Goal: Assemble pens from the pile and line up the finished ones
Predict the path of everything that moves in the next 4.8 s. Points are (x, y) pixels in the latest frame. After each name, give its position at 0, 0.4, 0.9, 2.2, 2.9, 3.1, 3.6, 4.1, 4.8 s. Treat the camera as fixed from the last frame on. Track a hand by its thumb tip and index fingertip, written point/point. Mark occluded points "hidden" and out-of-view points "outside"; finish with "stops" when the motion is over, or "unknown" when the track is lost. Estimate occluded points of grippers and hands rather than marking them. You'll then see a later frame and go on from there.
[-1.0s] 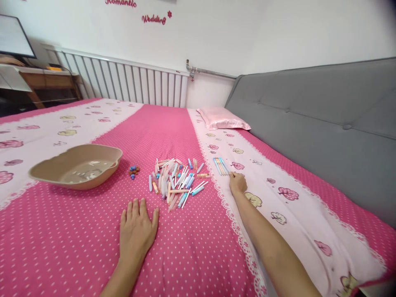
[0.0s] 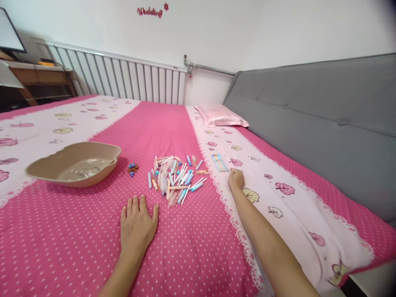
right hand: (230, 170)/(232, 170) (233, 170)/(235, 171) (229, 178)/(237, 177) (242, 259)/(252, 238) unknown

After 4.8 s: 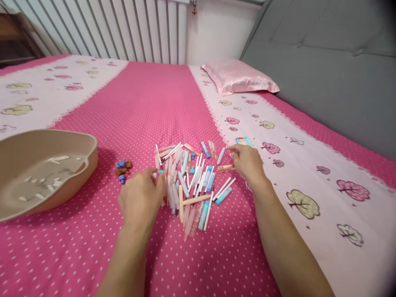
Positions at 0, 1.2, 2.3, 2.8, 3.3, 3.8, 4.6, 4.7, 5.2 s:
pale lilac pen barrel: (221, 155) (184, 167) (155, 163) (155, 161) (157, 160) (157, 161) (185, 175) stops
white pen refill: (209, 210) (209, 210) (209, 210) (205, 213) (206, 201) (196, 189) (211, 145) (211, 146) (199, 156)
left hand: (161, 174)/(155, 172) (185, 168)/(185, 159) (156, 158)/(164, 161) (157, 159)/(165, 163) (159, 159)/(167, 162) (160, 160)/(166, 164) (185, 176)/(191, 181) (186, 176)/(192, 181) (188, 174)/(191, 188)
right hand: (235, 153)/(228, 149) (182, 174)/(192, 168) (218, 204)/(213, 198) (215, 202)/(210, 200) (214, 200)/(207, 200) (204, 191)/(206, 193) (203, 153)/(204, 147) (203, 154)/(202, 148) (189, 169)/(190, 163)

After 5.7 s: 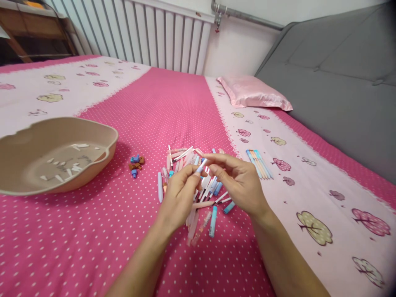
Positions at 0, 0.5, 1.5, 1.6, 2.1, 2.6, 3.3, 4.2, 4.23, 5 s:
pale lilac pen barrel: (197, 172) (181, 166) (162, 166) (162, 166) (162, 167) (167, 167) (189, 170) stops
white pen refill: (204, 163) (185, 152) hidden hidden hidden hidden hidden hidden hidden hidden
blue pen cap: (218, 188) (218, 188) (218, 188) (219, 185) (217, 181) (217, 169) (221, 158) (205, 167) stops
left hand: (199, 172)/(206, 181) (182, 165)/(191, 168) (163, 162)/(170, 162) (163, 163)/(170, 162) (163, 163)/(171, 162) (169, 165)/(176, 165) (189, 173)/(197, 175) (192, 171)/(197, 176) (192, 171)/(197, 176) (192, 169)/(198, 170)
right hand: (213, 166)/(204, 156) (223, 161)/(219, 153) (217, 188)/(218, 172) (216, 189)/(217, 172) (217, 178)/(214, 171) (216, 164)/(217, 154) (224, 152)/(224, 148) (209, 166)/(215, 166) (208, 167)/(213, 166) (202, 175)/(196, 170)

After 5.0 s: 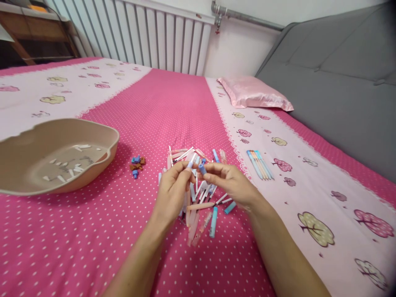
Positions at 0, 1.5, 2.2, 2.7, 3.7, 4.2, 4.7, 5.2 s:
pale lilac pen barrel: (189, 167) (199, 177) (199, 177) (200, 179) (204, 181) (201, 176) stops
blue pen cap: (202, 168) (214, 160) (212, 160) (212, 160) (213, 159) (208, 156) stops
left hand: (192, 169)/(198, 170) (202, 178)/(205, 187) (203, 176)/(203, 187) (205, 178)/(204, 191) (215, 184)/(210, 186) (209, 176)/(207, 189) (213, 179)/(209, 190) (212, 178)/(207, 189)
right hand: (202, 176)/(196, 171) (211, 161)/(212, 157) (206, 168)/(206, 159) (207, 168)/(203, 159) (204, 173)/(206, 165) (208, 166)/(203, 153) (206, 170)/(205, 159) (208, 166)/(203, 152)

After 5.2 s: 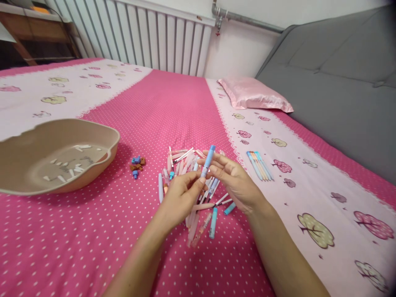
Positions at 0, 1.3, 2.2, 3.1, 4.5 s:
pale lilac pen barrel: (202, 177) (204, 181) (206, 196) (208, 202) (204, 184)
blue pen cap: (209, 158) (210, 160) (211, 161) (213, 162) (210, 167)
left hand: (212, 179)/(207, 190) (214, 180)/(210, 190) (216, 182)/(216, 192) (212, 184)/(221, 192) (217, 192)/(204, 190)
right hand: (208, 167)/(203, 153) (205, 172)/(204, 162) (208, 172)/(204, 160) (211, 174)/(199, 158) (201, 182)/(195, 165)

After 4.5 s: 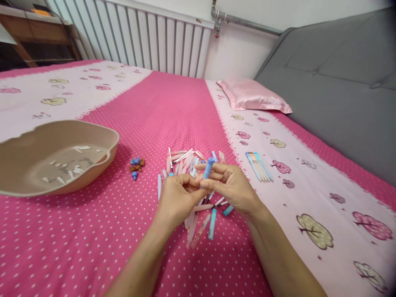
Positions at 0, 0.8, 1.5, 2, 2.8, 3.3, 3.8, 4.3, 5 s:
pale lilac pen barrel: (203, 185) (193, 172) (180, 171) (191, 178) (191, 178) (188, 178) (187, 176) (192, 174) (192, 178)
blue pen cap: (209, 168) (201, 181) (173, 152) (195, 161) (202, 167) (202, 173) (202, 173) (205, 168) (191, 153)
small turquoise pen topper: hidden hidden (201, 177) (203, 179) (221, 161) (217, 166) (218, 169) (218, 163) (191, 137)
left hand: (216, 193)/(203, 191) (199, 183)/(199, 179) (182, 173)/(184, 162) (191, 182)/(201, 171) (188, 181)/(199, 181) (184, 179)/(194, 181) (184, 177)/(194, 177) (189, 180)/(200, 168) (198, 171)/(198, 159)
right hand: (200, 184)/(194, 166) (199, 188)/(193, 163) (202, 179)/(198, 173) (201, 180)/(202, 180) (221, 159)/(219, 155) (217, 168)/(213, 154) (216, 171)/(215, 157) (217, 163)/(215, 155) (195, 185)/(191, 177)

